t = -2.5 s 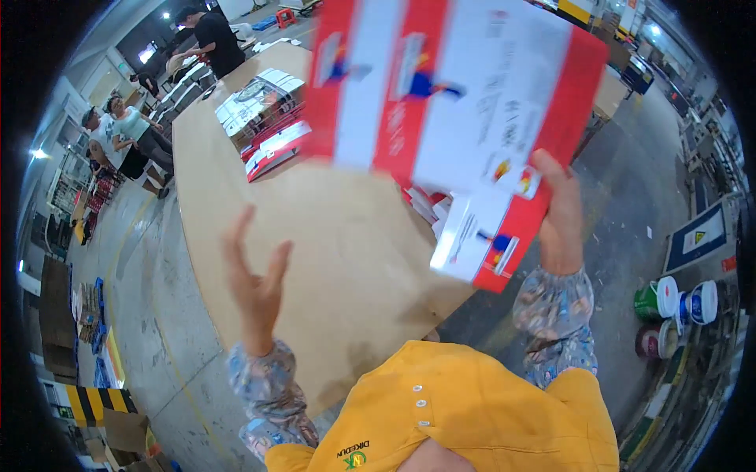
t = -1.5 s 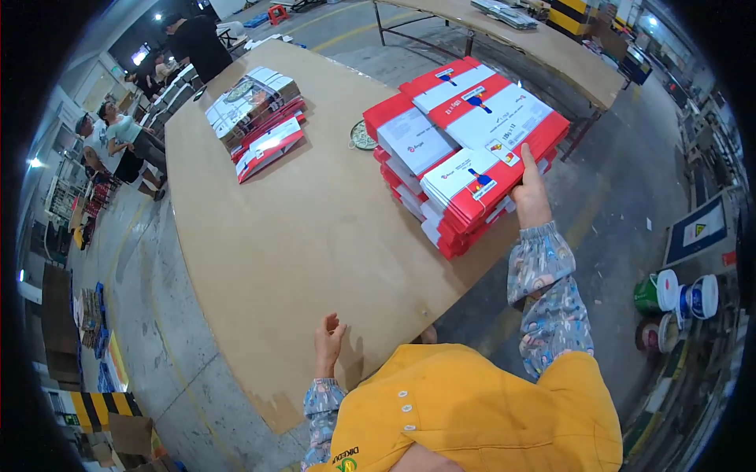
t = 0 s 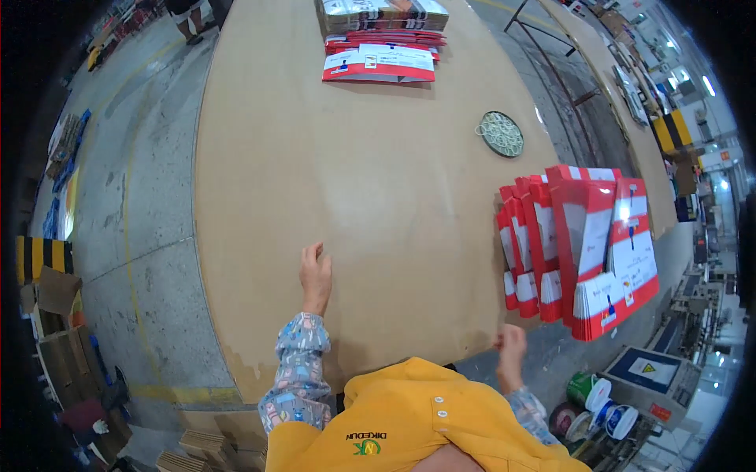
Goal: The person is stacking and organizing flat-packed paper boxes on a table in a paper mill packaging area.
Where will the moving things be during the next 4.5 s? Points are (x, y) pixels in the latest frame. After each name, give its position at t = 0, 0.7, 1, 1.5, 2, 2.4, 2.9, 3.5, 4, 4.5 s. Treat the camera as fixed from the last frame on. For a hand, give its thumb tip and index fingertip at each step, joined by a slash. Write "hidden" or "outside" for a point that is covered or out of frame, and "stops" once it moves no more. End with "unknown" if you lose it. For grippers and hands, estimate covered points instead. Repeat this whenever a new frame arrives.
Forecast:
bunch of red-and-white folded boxes: (379, 63) (385, 69) (362, 87) (343, 141) (337, 138) (342, 136) (343, 132) stops
left hand: (327, 257)/(320, 246) (345, 241)/(338, 231) (328, 148)/(336, 146) (319, 151)/(309, 150) (326, 153)/(318, 153) (335, 149)/(323, 152) (336, 148)/(305, 151) (333, 151)/(323, 149) (335, 151)/(322, 152) (341, 147)/(327, 147)
right hand: (508, 327)/(505, 329) (446, 81)/(446, 85) (395, 123)/(393, 124) (445, 63)/(438, 46) (431, 53)/(425, 38) (429, 52)/(425, 35) (426, 48)/(418, 38) (366, 103)/(367, 89) (387, 53)/(382, 43) (376, 74)/(376, 70)

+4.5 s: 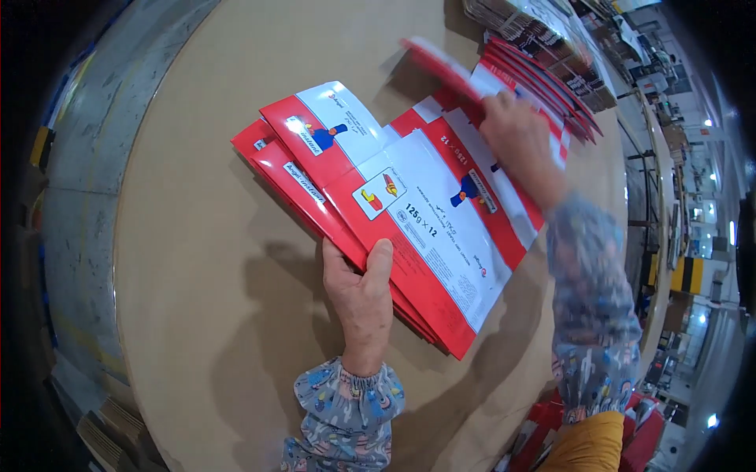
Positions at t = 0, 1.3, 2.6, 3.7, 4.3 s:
bunch of red-and-white folded boxes: (408, 212) (412, 219) (428, 219) (427, 457) outside
left hand: (381, 239)/(356, 218) (325, 239)/(300, 214) (352, 231)/(335, 217) outside/(332, 438) outside
right hand: (490, 116)/(492, 111) (579, 117)/(575, 121) (464, 309)/(461, 287) outside/(511, 446) outside

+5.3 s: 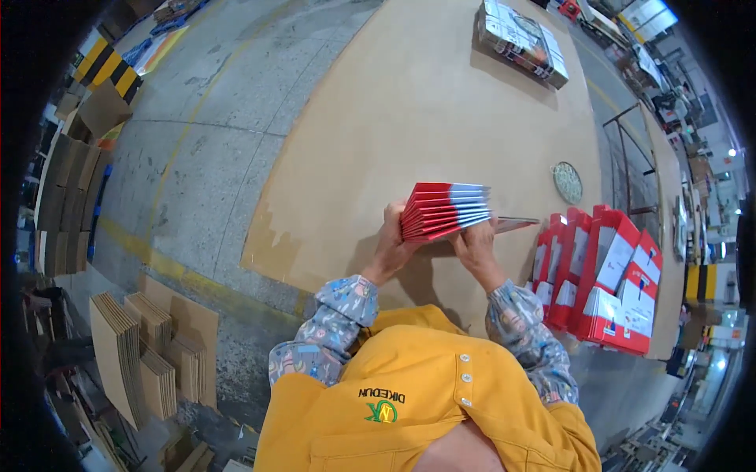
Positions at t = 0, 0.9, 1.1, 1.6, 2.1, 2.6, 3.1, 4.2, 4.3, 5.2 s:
bunch of red-and-white folded boxes: (455, 215) (454, 246) (448, 239) (445, 257) (460, 237) (454, 234) (468, 239) (478, 240) (477, 241) (412, 252)
left hand: (431, 232)/(416, 207) (449, 217)/(439, 209) (445, 218)/(433, 213) (444, 238)/(429, 234) (446, 221)/(431, 218) (445, 216)/(428, 213) (452, 220)/(440, 216) (454, 254)/(444, 226) (455, 253)/(444, 225) (397, 261)/(389, 248)
right hand: (446, 229)/(456, 212) (456, 169)/(466, 163) (438, 164)/(445, 166) (438, 185)/(442, 187) (393, 266)/(389, 252) (387, 276)/(377, 266) (396, 275)/(389, 259) (460, 251)/(477, 235) (460, 251)/(477, 235) (412, 274)/(406, 264)

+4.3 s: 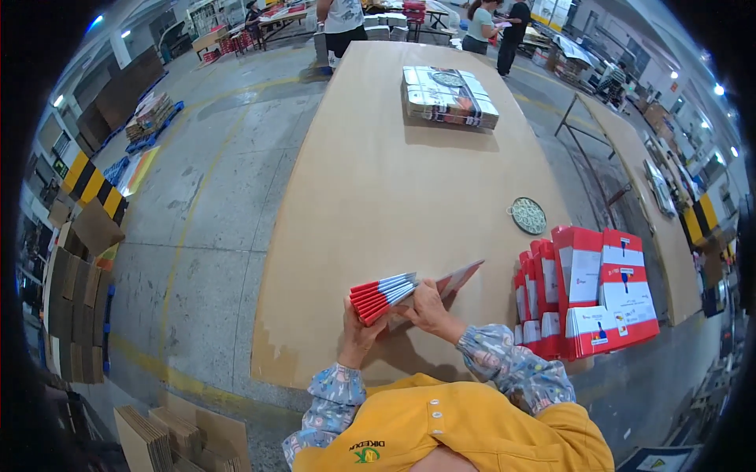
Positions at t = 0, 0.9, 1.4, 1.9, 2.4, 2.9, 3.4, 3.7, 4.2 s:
bunch of red-and-white folded boxes: (404, 295) (357, 322) (346, 331) (341, 334) (318, 320) (289, 302) (246, 279) (249, 296) (210, 293)
left hand: (386, 313)/(369, 291) (346, 333)/(336, 324) (345, 334)/(335, 329) (340, 337)/(332, 332) (321, 322)/(312, 312) (301, 305)/(290, 294) (256, 301)/(245, 285) (241, 315)/(237, 304) (205, 318)/(201, 305)
right hand: (391, 310)/(402, 290) (356, 343)/(345, 336) (356, 349)/(338, 341) (350, 350)/(337, 346) (317, 336)/(306, 321) (281, 312)/(277, 306) (214, 289)/(223, 252) (222, 311)/(240, 276) (183, 304)/(196, 272)

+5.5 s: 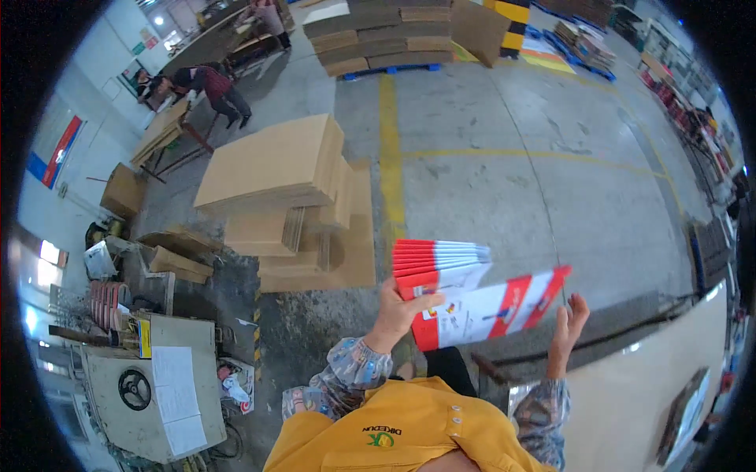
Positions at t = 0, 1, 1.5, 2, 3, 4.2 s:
bunch of red-and-white folded boxes: (467, 301) (538, 245) (524, 229) (557, 208) (598, 169) (633, 169)
left hand: (437, 296)/(432, 278) (530, 195)/(529, 189) (519, 182)/(519, 184) (550, 166)/(550, 167) (583, 131)/(582, 134) (619, 135)/(617, 135)
right hand: (564, 310)/(576, 297) (577, 290)/(572, 289) (555, 283)/(551, 288) (586, 256)/(582, 264) (620, 202)/(617, 213) (653, 202)/(649, 210)

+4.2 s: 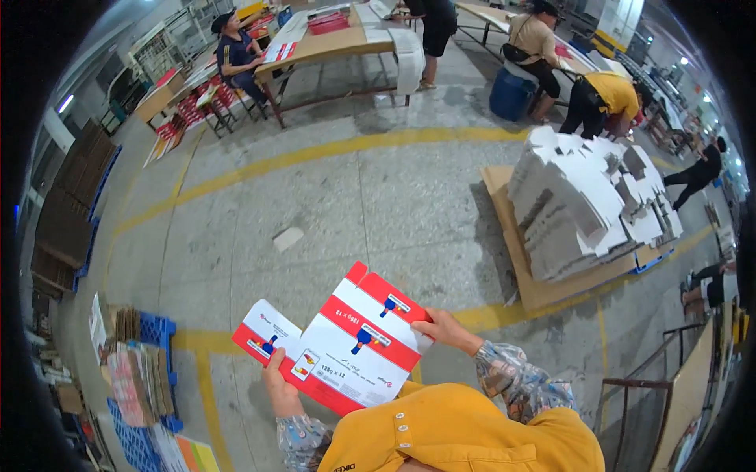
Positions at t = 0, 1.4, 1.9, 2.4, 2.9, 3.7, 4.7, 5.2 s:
bunch of red-and-white folded boxes: (348, 345) (325, 207) (285, 188) (253, 233) (274, 213) (259, 199) (267, 203) (271, 215)
left hand: (282, 350)/(277, 339) (263, 234)/(262, 233) (218, 224)/(219, 225) (174, 270)/(168, 272) (210, 219)/(197, 219) (203, 185)/(190, 200) (213, 185)/(192, 197) (220, 206)/(203, 206)
right hand: (414, 325)/(419, 324) (359, 247)/(358, 238) (321, 223)/(321, 214) (351, 223)/(352, 224) (403, 168)/(404, 172) (396, 90)/(398, 91) (391, 91)/(386, 87) (387, 84)/(383, 81)

